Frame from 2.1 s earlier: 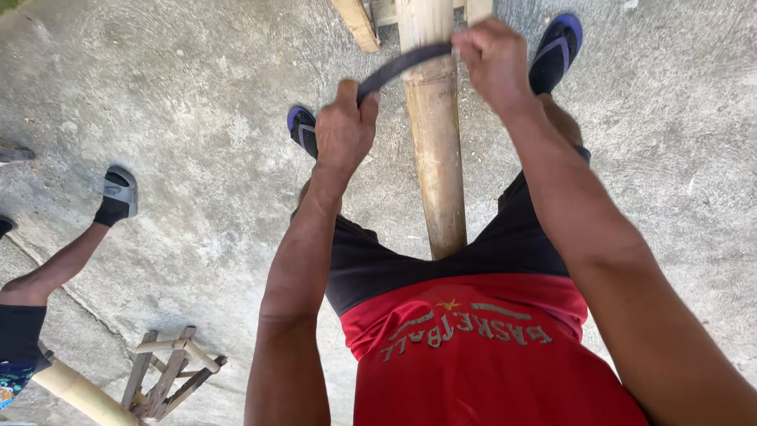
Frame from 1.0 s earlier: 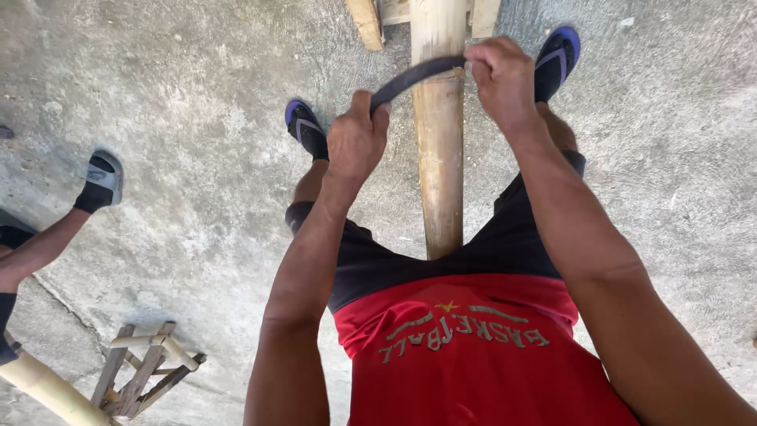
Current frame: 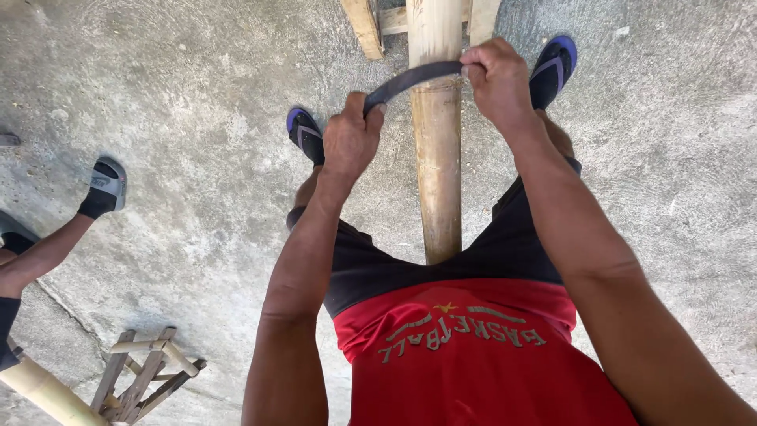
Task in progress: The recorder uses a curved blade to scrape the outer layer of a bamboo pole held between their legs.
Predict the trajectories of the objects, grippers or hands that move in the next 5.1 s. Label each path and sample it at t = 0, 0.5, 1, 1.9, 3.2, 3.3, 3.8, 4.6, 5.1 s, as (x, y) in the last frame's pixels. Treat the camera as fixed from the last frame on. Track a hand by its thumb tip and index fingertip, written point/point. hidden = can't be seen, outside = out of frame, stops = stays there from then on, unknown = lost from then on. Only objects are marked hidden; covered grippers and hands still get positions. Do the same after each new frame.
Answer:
curved metal blade: (412, 77) (409, 86) (411, 75) (401, 48) (406, 67) (415, 93) (387, 81) (383, 86) (450, 99)
thick scraped bamboo pole: (438, 133) (438, 133) (438, 133) (438, 133) (438, 133) (438, 133) (432, 178) stops
left hand: (378, 104)/(367, 107) (379, 112)/(369, 114) (380, 102)/(369, 103) (375, 87)/(362, 86) (379, 103)/(368, 104) (379, 115)/(368, 111) (396, 109)/(388, 107) (394, 99)/(384, 90) (403, 105)/(392, 97)
right hand: (464, 59)/(463, 59) (467, 65)/(464, 65) (469, 50)/(466, 57) (460, 41)/(458, 44) (469, 48)/(467, 53) (476, 70)/(472, 75) (409, 223)/(450, 196) (407, 220)/(453, 191) (407, 218)/(453, 189)

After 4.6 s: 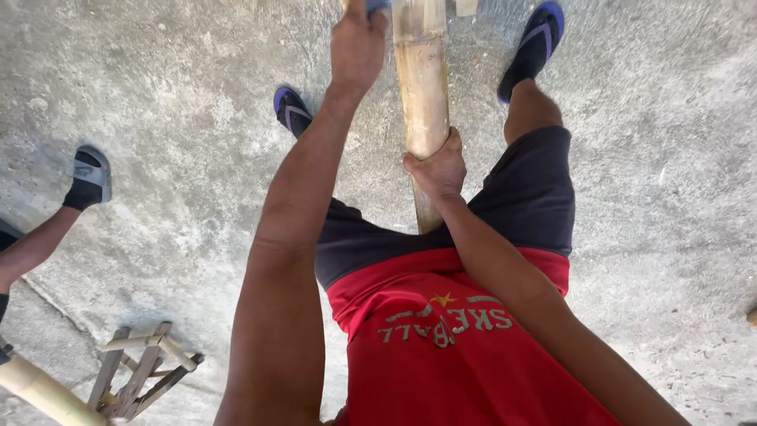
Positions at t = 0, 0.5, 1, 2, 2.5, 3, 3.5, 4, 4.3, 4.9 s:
curved metal blade: (378, 5) (449, 17) (433, 2) (451, 31) (446, 26) (448, 10) (451, 7) (447, 9) outside outside
left hand: (390, 18)/(379, 11) (400, 25)/(388, 18) (392, 20)/(383, 18) (409, 25)/(396, 30) (403, 23)/(395, 25) (406, 30)/(395, 27) (403, 23)/(391, 15) (403, 21)/(396, 23) (406, 18)/(401, 20) (402, 18)/(391, 16)

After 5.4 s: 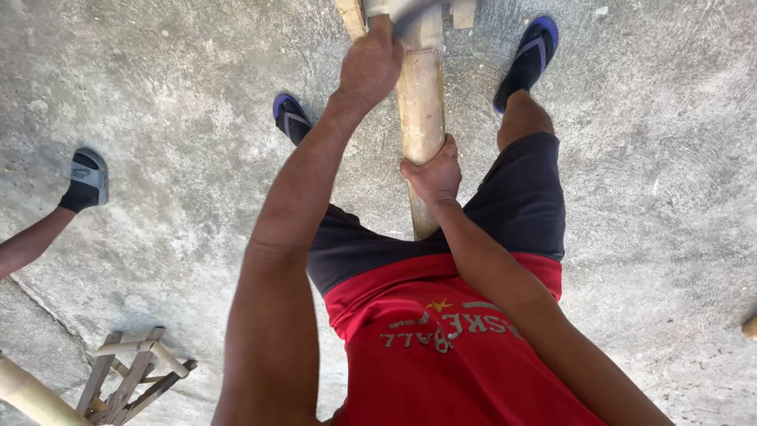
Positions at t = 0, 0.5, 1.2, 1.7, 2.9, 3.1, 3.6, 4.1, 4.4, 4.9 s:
curved metal blade: (413, 13) (447, 37) (445, 33) (439, 67) (429, 21) (434, 22) (433, 28) (394, 8) (438, 26) (437, 30)
left hand: (401, 46)/(395, 46) (401, 41)/(397, 42) (407, 52)/(395, 49) (406, 74)/(394, 71) (381, 41)/(377, 35) (384, 36)/(380, 38) (385, 34)/(383, 37) (394, 34)/(387, 37) (388, 36)/(387, 39) (387, 39)/(383, 40)
right hand: (401, 162)/(442, 133) (402, 162)/(442, 133) (402, 161)/(444, 130) (447, 172)/(467, 158) (397, 159)/(442, 137) stops

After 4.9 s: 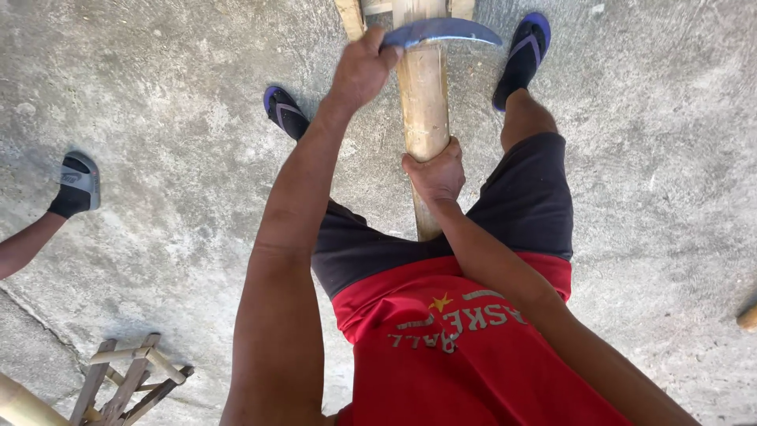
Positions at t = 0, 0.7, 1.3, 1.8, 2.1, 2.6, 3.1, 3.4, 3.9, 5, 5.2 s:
curved metal blade: (442, 28) (446, 39) (403, 15) (439, 52) (439, 21) outside outside (427, 2) (428, 4) (432, 15) outside
thick scraped bamboo pole: (425, 116) (426, 117) (426, 119) (425, 117) (427, 107) (438, 100) stops
left hand: (392, 37)/(389, 38) (400, 45)/(396, 38) (398, 42)/(388, 31) (398, 53)/(390, 57) (399, 51)/(390, 57) (395, 39)/(385, 45) (401, 11)/(388, 8) (402, 15)/(388, 25) (402, 21)/(388, 32) (406, 18)/(387, 28) (407, 4)/(387, 13)
right hand: (405, 160)/(449, 138) (406, 158)/(453, 136) (405, 159)/(449, 140) (404, 157)/(452, 135) (405, 154)/(451, 133) (477, 4)/outside outside outside outside (479, 4)/(481, 5) outside

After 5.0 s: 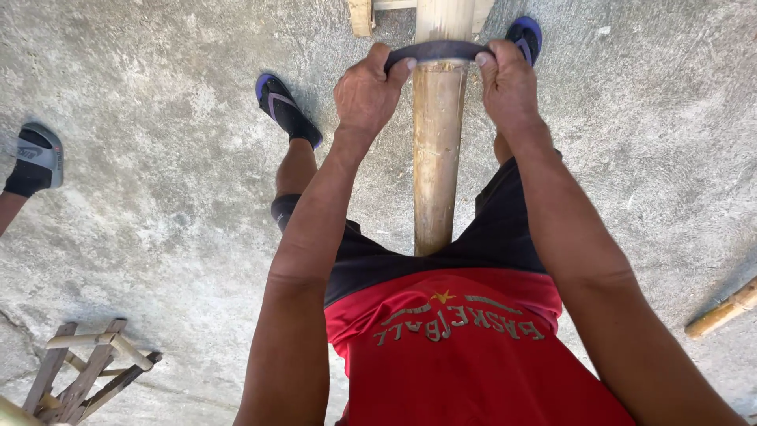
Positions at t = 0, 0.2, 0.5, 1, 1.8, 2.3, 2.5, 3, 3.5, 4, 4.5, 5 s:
curved metal blade: (438, 50) (442, 22) (436, 44) (437, 17) (434, 41) (436, 42) (434, 17) (438, 12) (443, 36) (447, 52) (448, 64) (396, 52)
thick scraped bamboo pole: (438, 128) (438, 128) (438, 128) (438, 128) (438, 128) (438, 128) (438, 128) (438, 128) (432, 139) (429, 146) stops
left hand: (411, 52)/(391, 58) (414, 38)/(392, 44) (408, 50)/(389, 55) (411, 40)/(393, 46) (410, 50)/(396, 60) (410, 52)/(396, 61) (412, 38)/(397, 50) (410, 40)/(395, 47) (400, 59)/(389, 59) (393, 62)/(392, 51) (398, 67)/(396, 61) (399, 71)/(394, 77)
right hand: (484, 44)/(486, 44) (486, 25)/(483, 21) (483, 36)/(487, 40) (485, 25)/(488, 28) (481, 40)/(491, 35) (485, 40)/(495, 40) (485, 22)/(493, 21) (487, 24)/(494, 23) (411, 192)/(459, 168) (406, 199)/(450, 175) stops

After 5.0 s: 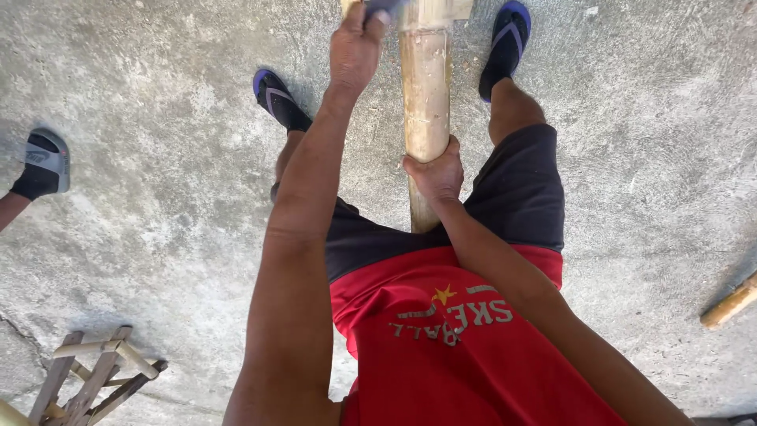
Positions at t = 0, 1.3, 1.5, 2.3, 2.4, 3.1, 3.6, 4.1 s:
curved metal blade: (388, 5) (384, 2) (432, 5) (445, 8) (446, 8) outside (418, 6) (428, 13)
left hand: (392, 24)/(387, 33) (392, 14)/(390, 5) (391, 15)/(389, 13) (394, 12)/(394, 8) (398, 16)/(398, 13) (388, 18)/(385, 11) (394, 12)/(386, 16) (381, 26)/(376, 3)

